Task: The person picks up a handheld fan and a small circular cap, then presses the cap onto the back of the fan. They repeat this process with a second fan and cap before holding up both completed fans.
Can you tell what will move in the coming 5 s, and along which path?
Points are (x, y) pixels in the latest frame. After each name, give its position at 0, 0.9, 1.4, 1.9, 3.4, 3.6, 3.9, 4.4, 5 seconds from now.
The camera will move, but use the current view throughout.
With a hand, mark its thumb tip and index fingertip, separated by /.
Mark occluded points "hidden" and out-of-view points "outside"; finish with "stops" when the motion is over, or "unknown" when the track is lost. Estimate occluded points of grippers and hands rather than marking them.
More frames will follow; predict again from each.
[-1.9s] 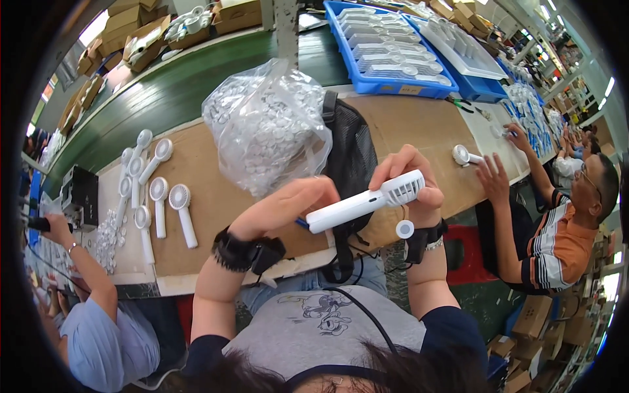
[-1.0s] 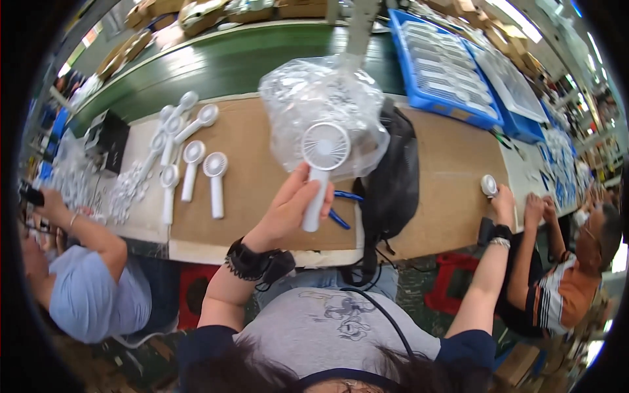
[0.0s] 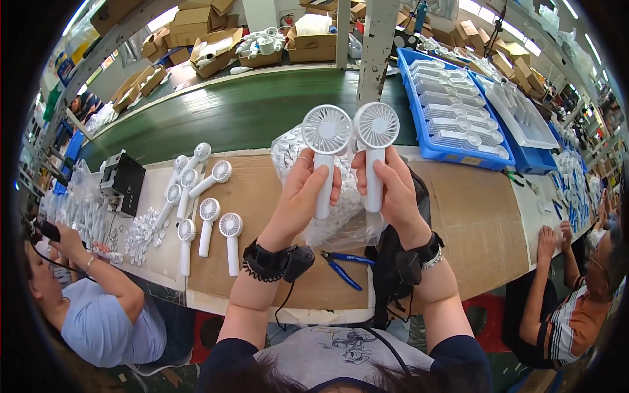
white handheld fan: (325, 152) (317, 150) (320, 152) (319, 155) (321, 156) (322, 156) (322, 157) (316, 153) (265, 138)
white handheld fan: (375, 149) (386, 153) (387, 155) (390, 155) (389, 157) (388, 157) (388, 157) (390, 155) (409, 149)
right hand: (378, 162)/(363, 142) (387, 166)/(373, 145) (390, 169)/(375, 148) (394, 164)/(380, 145) (392, 166)/(377, 147) (391, 167)/(377, 148) (391, 167)/(377, 147) (394, 161)/(379, 145) (412, 156)/(399, 140)

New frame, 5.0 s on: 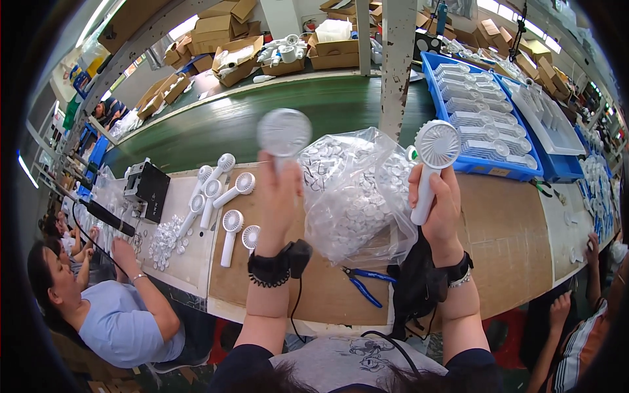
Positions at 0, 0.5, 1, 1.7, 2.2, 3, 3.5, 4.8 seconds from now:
white handheld fan: (283, 154) (350, 175) (352, 175) (347, 170) (343, 168) (337, 168) (332, 168) (343, 176)
white handheld fan: (432, 166) (425, 168) (423, 168) (421, 167) (420, 166) (420, 168) (418, 170) (406, 170)
left hand: (280, 162)/(277, 149) (347, 182)/(349, 170) (352, 183)/(354, 172) (347, 182)/(353, 170) (343, 182)/(348, 167) (337, 182)/(343, 162) (332, 184)/(338, 162) (347, 188)/(341, 160)

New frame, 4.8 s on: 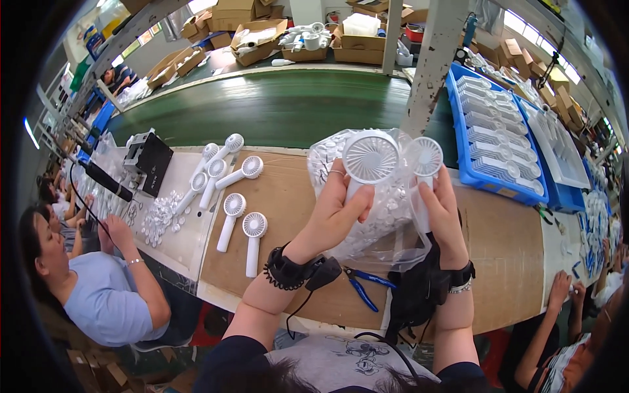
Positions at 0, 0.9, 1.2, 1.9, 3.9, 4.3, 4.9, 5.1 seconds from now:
white handheld fan: (365, 175) (366, 171) (386, 188) (403, 220) (400, 204) stops
white handheld fan: (425, 177) (426, 200) (426, 211) stops
left hand: (368, 188)/(364, 158) (365, 187)/(367, 160) (385, 208)/(390, 181) (394, 240)/(404, 202) (395, 220)/(405, 201) stops
right hand: (424, 184)/(426, 157) (431, 185)/(440, 154) (441, 213)/(456, 175) (405, 237)/(439, 178) (408, 215)/(433, 166) stops

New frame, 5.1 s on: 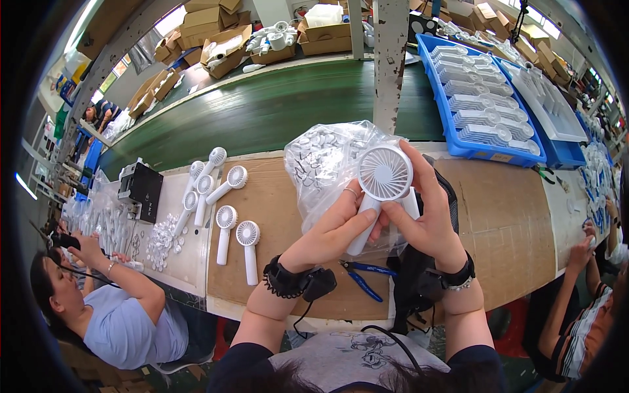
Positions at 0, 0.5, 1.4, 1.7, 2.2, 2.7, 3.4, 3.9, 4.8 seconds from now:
white handheld fan: (376, 193) (376, 194) (370, 198) (353, 200) (376, 201) (370, 202) (357, 195) (359, 199) (365, 200)
small round white cap with wires: hidden hidden (403, 209) (401, 207) (400, 225) (384, 246) (395, 230) stops
left hand: (374, 209)/(385, 183) (375, 210)/(384, 187) (379, 220)/(365, 171) (370, 222)/(348, 171) (369, 202)/(379, 182) (375, 218)/(365, 172) (373, 215)/(344, 164) (376, 216)/(344, 164) (379, 216)/(354, 165)
right hand: (386, 203)/(403, 146) (390, 201)/(403, 145) (383, 212)/(399, 157) (394, 219)/(403, 171) (397, 229)/(401, 212) (381, 247)/(396, 247) (392, 241)/(388, 220) (382, 249)/(393, 229) (379, 248)/(403, 233)

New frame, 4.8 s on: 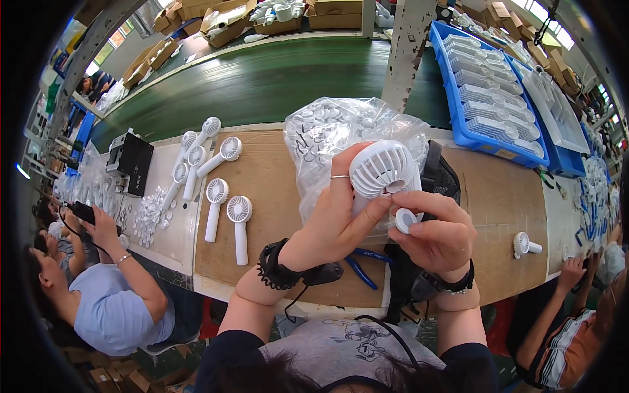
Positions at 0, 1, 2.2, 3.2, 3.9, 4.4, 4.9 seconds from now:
small round white cap with wires: (406, 220) (407, 225) (405, 234) (403, 222) (402, 227) (396, 227) (408, 223)
right hand: (386, 236)/(417, 223) (402, 228)/(395, 216) (398, 255)/(403, 222) (403, 233)/(407, 214) (402, 232)/(403, 220) (400, 228)/(401, 220) (411, 224)/(414, 210)

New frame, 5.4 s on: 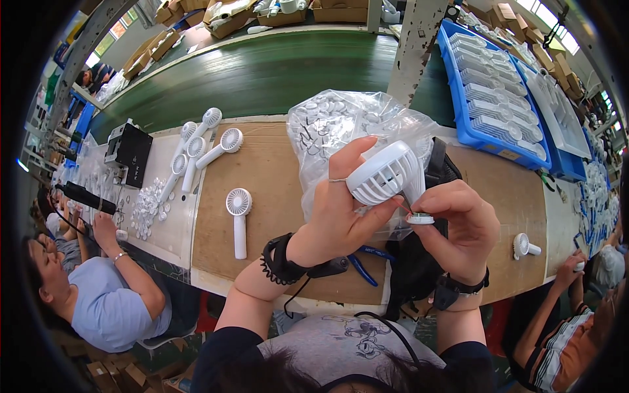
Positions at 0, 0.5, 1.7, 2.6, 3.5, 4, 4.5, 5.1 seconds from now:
white handheld fan: (380, 182) (381, 187) (381, 178) (379, 179) (397, 180) (394, 181) (396, 181) (387, 179)
small round white cap with wires: (421, 219) (418, 228) (409, 217) (402, 221) (413, 216) (420, 219) (422, 209) (421, 211)
left hand: (397, 200)/(371, 136) (399, 208)/(372, 141) (390, 202)/(381, 146) (391, 201)/(391, 156) (407, 206)/(397, 152) (405, 204)/(390, 149) (404, 203)/(384, 145) (401, 202)/(371, 136)
right hand: (416, 222)/(425, 204) (416, 232)/(426, 219) (407, 225)/(410, 213) (408, 227)/(406, 218) (420, 224)/(421, 219) (416, 227)/(410, 221) (427, 211)/(430, 204) (427, 212)/(425, 195)

